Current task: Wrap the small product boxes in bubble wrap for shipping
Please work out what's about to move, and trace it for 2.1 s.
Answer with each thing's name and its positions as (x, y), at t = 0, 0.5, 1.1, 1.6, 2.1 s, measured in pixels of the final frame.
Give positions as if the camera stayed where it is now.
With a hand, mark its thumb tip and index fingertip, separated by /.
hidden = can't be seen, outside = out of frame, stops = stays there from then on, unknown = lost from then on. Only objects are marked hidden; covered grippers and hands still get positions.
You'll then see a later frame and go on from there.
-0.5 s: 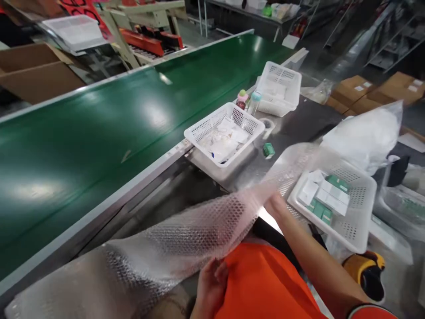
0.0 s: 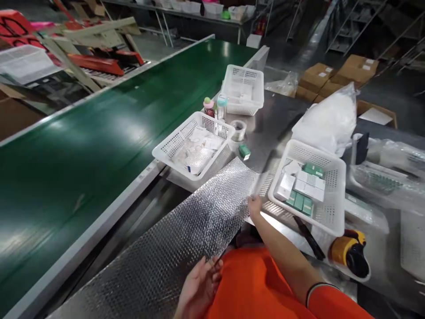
long bubble wrap sheet: (176, 248) (216, 209) (214, 207) (194, 221) (178, 236)
white product box: (286, 186) (286, 186) (290, 182) (299, 163) (233, 178)
left hand: (208, 253)/(216, 257) (233, 211)/(234, 197) (234, 210)/(234, 196) (235, 214)/(234, 197) (234, 212)/(230, 193)

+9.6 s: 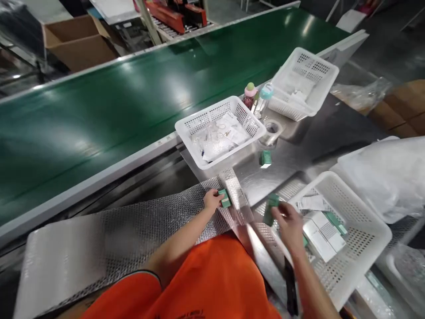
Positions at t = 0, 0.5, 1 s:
small green product box: (271, 210) (223, 192) (229, 203)
right hand: (275, 205)/(277, 204) (221, 196)/(227, 195) (237, 197)/(243, 191)

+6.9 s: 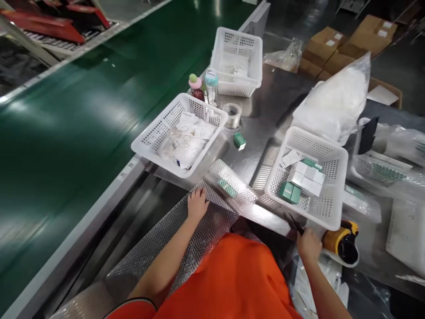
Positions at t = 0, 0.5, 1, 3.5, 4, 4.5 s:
long bubble wrap sheet: (169, 241) (161, 243) (156, 246) hidden hidden hidden
black knife: (296, 225) (209, 194) (217, 201) (298, 238) stops
left hand: (206, 201)/(204, 189) (200, 200)/(200, 189) (199, 199)/(200, 189) (236, 193)/(233, 183) (231, 191)/(235, 184) (228, 194)/(235, 187)
right hand: (299, 233)/(303, 232) (214, 199)/(216, 197) (226, 210)/(224, 207) unknown

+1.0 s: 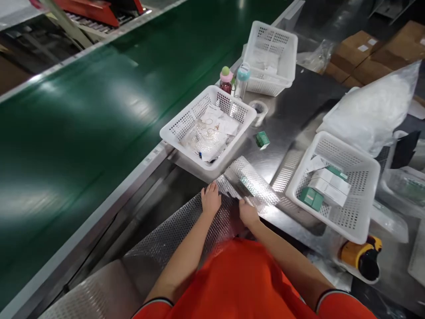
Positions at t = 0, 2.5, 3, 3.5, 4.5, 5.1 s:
yellow tape dispenser: (362, 257) (362, 257) hidden hidden (269, 239) (272, 220)
black knife: (238, 198) (317, 247) stops
left hand: (219, 195)/(219, 184) (258, 193)/(255, 182) (253, 190)/(258, 184) (250, 193)/(257, 187) (252, 195)/(257, 173) (264, 197)/(256, 179)

